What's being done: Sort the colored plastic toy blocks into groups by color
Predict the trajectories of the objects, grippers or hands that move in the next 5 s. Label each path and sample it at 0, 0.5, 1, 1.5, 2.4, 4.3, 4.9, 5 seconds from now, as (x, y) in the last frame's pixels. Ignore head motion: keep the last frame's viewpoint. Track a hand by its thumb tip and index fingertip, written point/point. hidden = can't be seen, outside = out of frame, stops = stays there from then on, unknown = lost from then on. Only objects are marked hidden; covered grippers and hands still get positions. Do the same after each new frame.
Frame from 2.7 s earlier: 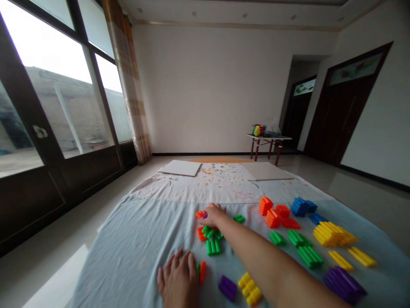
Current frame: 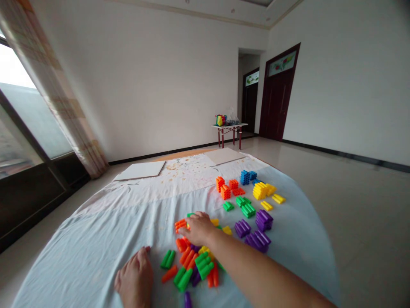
green three-tube block: (204, 265) (204, 265) (204, 265) (204, 265) (205, 257) (248, 205) stops
right hand: (180, 229)/(186, 225) (199, 243)/(205, 224) (188, 271)/(189, 242) (208, 244)/(202, 232) (205, 266)/(198, 249) (246, 201)/(243, 200) (252, 212)/(240, 202) (243, 209)/(234, 199)

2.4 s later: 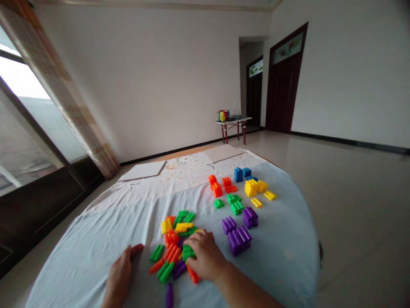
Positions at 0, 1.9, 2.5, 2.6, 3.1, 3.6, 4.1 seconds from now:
green three-tube block: (188, 252) (237, 203) stops
yellow two-tube block: (184, 228) (184, 228) (184, 228) (184, 228) (178, 230) (178, 238) (178, 236)
right hand: (188, 260)/(183, 245) (235, 198)/(233, 198) (239, 209)/(230, 199) (231, 206)/(223, 197) (187, 233)/(184, 229) (186, 233)/(181, 230) (184, 236)/(176, 234)

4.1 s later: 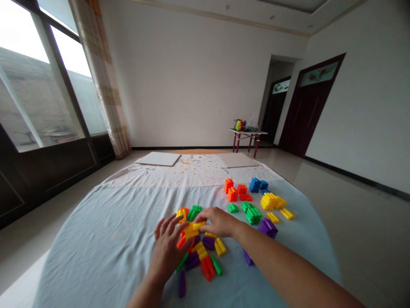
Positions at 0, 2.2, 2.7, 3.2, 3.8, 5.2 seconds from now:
yellow two-tube block: (197, 227) (286, 230) (286, 209) (287, 210) stops
yellow ridged block: (181, 215) (181, 215) (181, 215) (181, 215) (181, 215) (194, 234)
right hand: (203, 229)/(195, 224) (292, 231)/(293, 233) (291, 208)/(290, 210) (282, 201)/(278, 201) (202, 235)/(197, 225) (193, 242)/(189, 229)

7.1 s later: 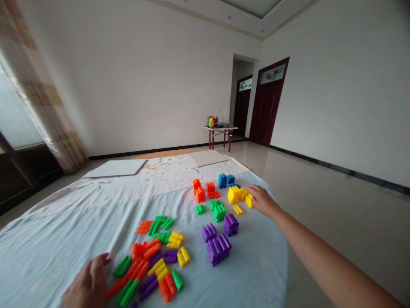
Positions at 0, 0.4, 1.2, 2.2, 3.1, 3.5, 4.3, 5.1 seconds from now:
orange ridged block: (151, 249) (151, 249) (155, 260) outside (167, 265) (166, 264) (203, 187) (194, 194)
right hand: (255, 198)/(242, 188) (173, 251)/(162, 243) (164, 267)/(153, 267) outside/(161, 291) (164, 275)/(161, 256) (166, 275)/(158, 258) (208, 189)/(197, 183) (189, 198)/(180, 192)

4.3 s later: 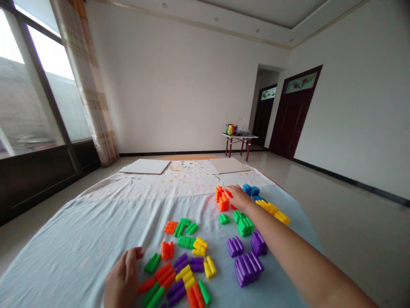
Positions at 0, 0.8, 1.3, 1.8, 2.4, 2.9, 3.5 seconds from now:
yellow three-tube block: (186, 276) (186, 276) (186, 276) (186, 276) (183, 279) (187, 256) (194, 257)
short yellow block: (201, 245) (201, 245) (197, 248) (183, 268) (175, 278) (177, 265) (180, 249)
purple two-tube block: (176, 292) (176, 292) (176, 292) (176, 292) (176, 292) (177, 266) (176, 272)
left hand: (134, 251)/(142, 252) (134, 251)/(143, 252) (134, 252)/(143, 253) (133, 253)/(143, 254) (136, 254)/(145, 255) (179, 274)/(180, 259) (156, 254)/(161, 251)
right hand: (233, 197)/(222, 190) (217, 204)/(208, 197) (202, 254)/(195, 239) (194, 268)/(181, 261) (187, 301)/(176, 274) (188, 272)/(185, 243) (192, 269)/(191, 246)

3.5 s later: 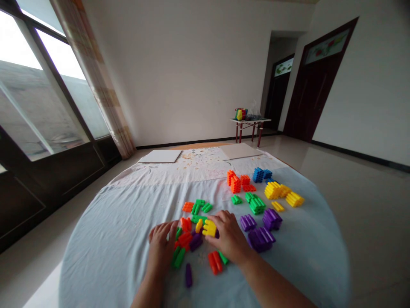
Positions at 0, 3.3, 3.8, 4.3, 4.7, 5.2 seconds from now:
yellow three-tube block: (209, 228) (274, 182) (274, 184) stops
short orange block: (186, 225) (186, 225) (186, 225) (186, 225) (184, 225) (191, 217)
right hand: (208, 238)/(207, 220) (275, 185)/(276, 178) (265, 180)/(261, 176) (211, 235)/(205, 227) (182, 234)/(179, 218) (198, 228)/(190, 217)

